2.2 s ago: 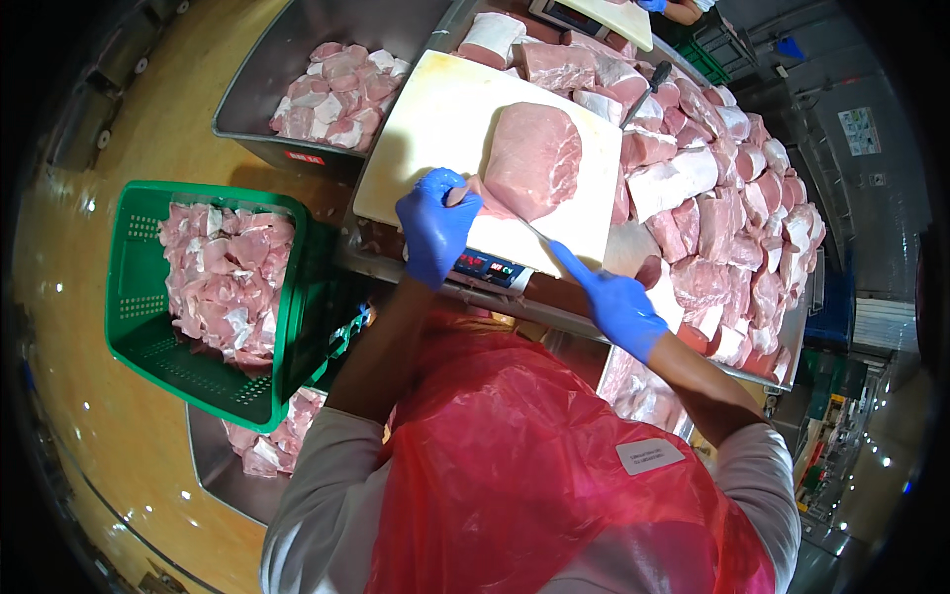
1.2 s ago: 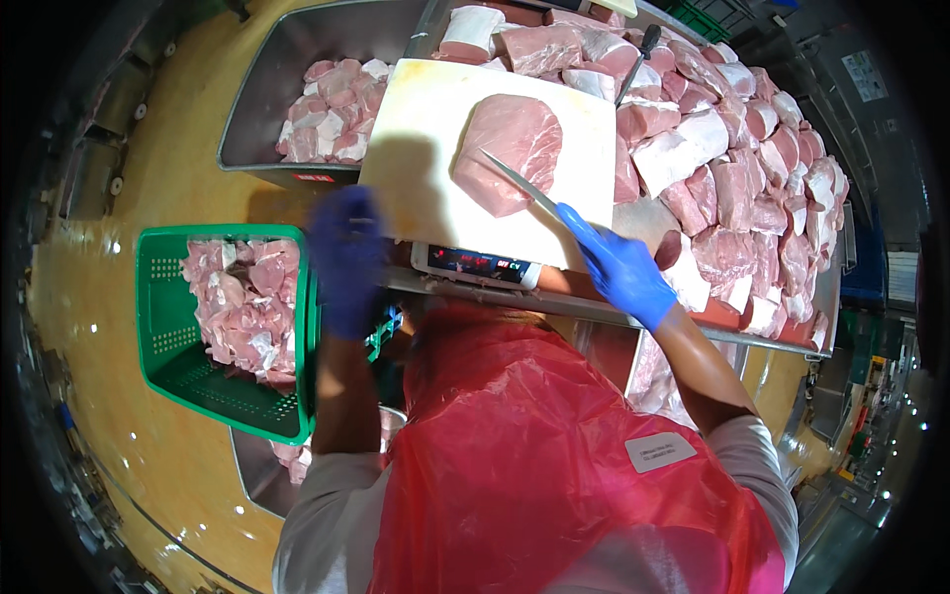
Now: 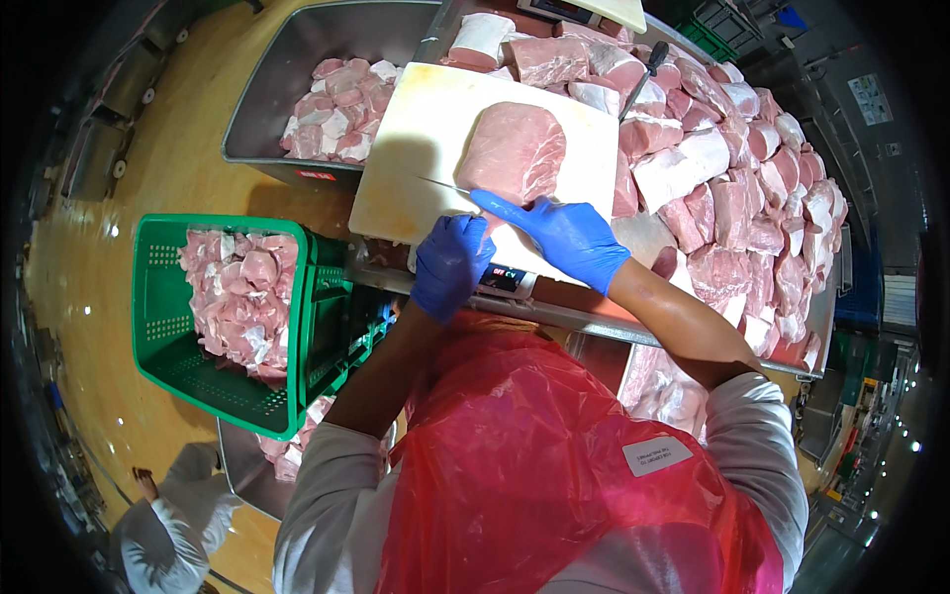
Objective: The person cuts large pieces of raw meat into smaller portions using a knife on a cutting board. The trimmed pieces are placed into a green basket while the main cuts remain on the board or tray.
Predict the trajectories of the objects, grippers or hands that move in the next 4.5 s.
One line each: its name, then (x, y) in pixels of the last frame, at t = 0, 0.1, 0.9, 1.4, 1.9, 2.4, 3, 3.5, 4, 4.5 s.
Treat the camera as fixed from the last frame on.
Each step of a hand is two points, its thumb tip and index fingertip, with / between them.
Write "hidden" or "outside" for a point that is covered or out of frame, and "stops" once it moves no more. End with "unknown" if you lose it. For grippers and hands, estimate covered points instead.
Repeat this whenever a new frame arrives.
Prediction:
black-handled knife: (475, 195) (497, 207) (518, 221) (647, 183) (560, 184) (668, 158) (635, 129) (483, 175) (569, 237) (492, 215)
large rounded pork loin piece: (512, 153) (512, 153) (512, 153) (512, 153) (514, 161) (488, 160) stops
thin pork trimming: (491, 220) (493, 219) (461, 216) hidden hidden hidden hidden hidden hidden hidden
left hand: (489, 240)/(486, 225) (488, 240)/(484, 225) (439, 239)/(433, 231) (251, 189)/(242, 156) (530, 108)/(531, 85) (328, 165)/(328, 168) (367, 176)/(370, 173) (469, 201)/(457, 199) (448, 232)/(443, 231) (488, 230)/(475, 217)
right hand: (537, 228)/(484, 195) (565, 236)/(513, 205) (582, 254)/(531, 223) (632, 198)/(665, 155) (546, 196)/(580, 147) (656, 154)/(692, 130) (617, 127)/(647, 75) (524, 219)/(495, 169) (622, 257)/(575, 228) (557, 240)/(505, 211)

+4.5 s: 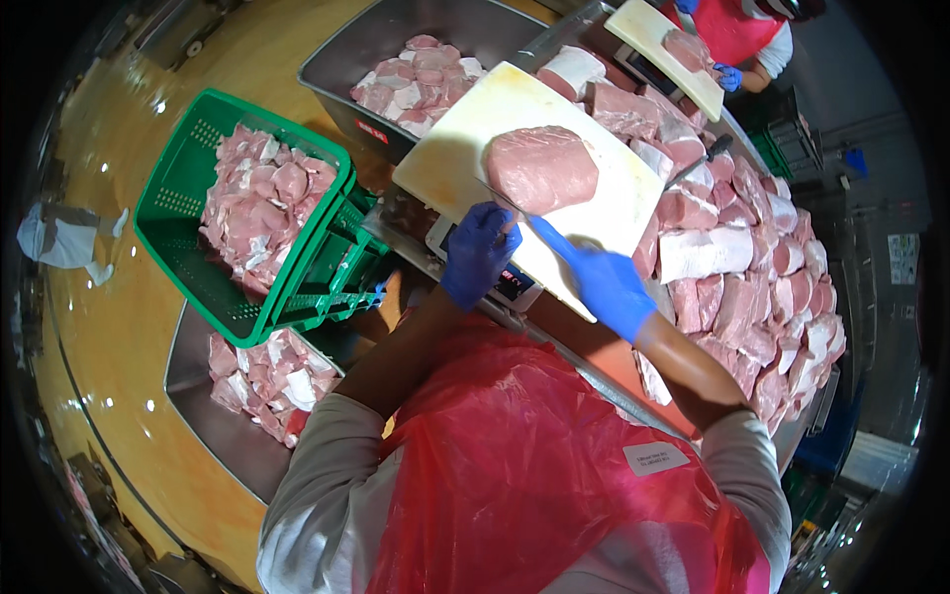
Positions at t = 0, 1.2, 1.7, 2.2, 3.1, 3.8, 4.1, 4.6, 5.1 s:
black-handled knife: (525, 217) (631, 211) (645, 227) (649, 442) (683, 374) (570, 222) (513, 182) (543, 227) (584, 275)
large rounded pork loin piece: (542, 168) (538, 167) (438, 57) hidden hidden hidden hidden hidden hidden
pork loin piece with white fat cap: (653, 376) (653, 376) (653, 376) (667, 368) (669, 252) (542, 173) stops
small pork trimming: hidden hidden hidden hidden hidden hidden hidden (504, 212) (435, 194)
left hand: (514, 231)/(508, 215) (494, 138)/(505, 128) (376, 59)/(403, 53) (670, 344)/(667, 322) (648, 253)/(660, 211) (502, 231)/(499, 205) (514, 227)/(511, 211) (504, 213)/(496, 204) (434, 202)/(430, 196)
right hand: (573, 263)/(539, 217) (635, 195)/(616, 193) (645, 230)/(628, 209) (650, 437)/(645, 426) (684, 375)/(675, 356) (575, 271)/(591, 222) (544, 253)/(526, 191) (579, 292)/(552, 231) (627, 329)/(598, 284)

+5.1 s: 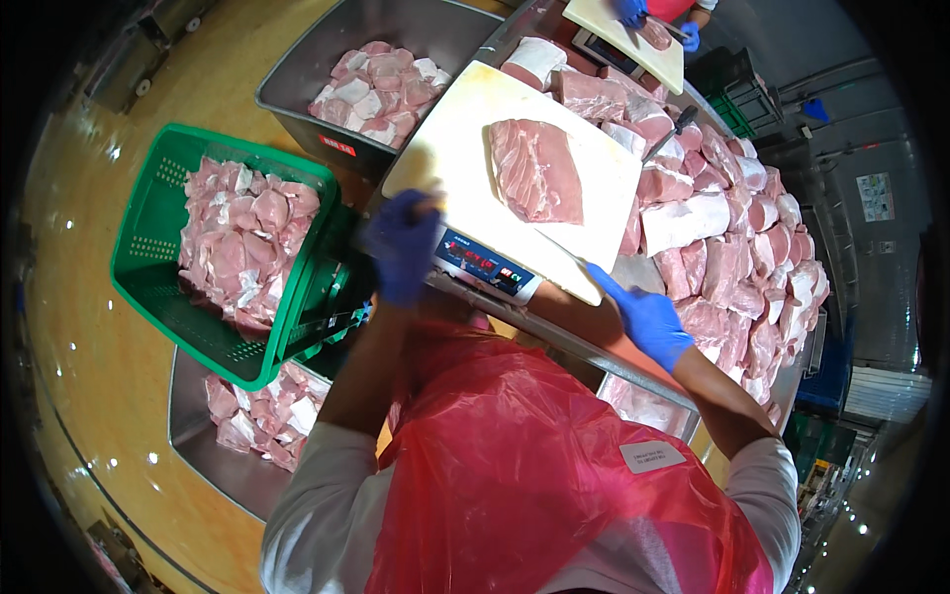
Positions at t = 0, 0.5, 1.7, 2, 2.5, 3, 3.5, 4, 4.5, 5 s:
black-handled knife: (580, 261) (592, 173) (530, 258) (535, 203) (482, 165) (553, 263) (578, 286) (493, 143) (542, 242) (513, 230)
thick pork offcut: hidden hidden (492, 212) (492, 210) (490, 207) (474, 216) (309, 182) hidden hidden hidden
thin pork slice: hidden hidden hidden hidden hidden hidden hidden (483, 178) (496, 193) (469, 187)
left hand: (429, 208)/(425, 203) (522, 173)/(504, 139) (472, 192)/(462, 192) (494, 215)/(474, 209) (492, 220)/(474, 202) (463, 227)/(449, 207) (314, 197)/(291, 187) (463, 177)/(468, 162) (486, 180)/(483, 171) (450, 177)/(442, 175)
right hand: (626, 307)/(596, 269) (584, 175)/(604, 140) (565, 309)/(546, 255) (565, 266)/(545, 206) (519, 227)/(495, 165) (590, 311)/(563, 262) (612, 333)/(587, 288) (500, 214)/(508, 146) (559, 322)/(555, 249) (538, 296)/(527, 237)

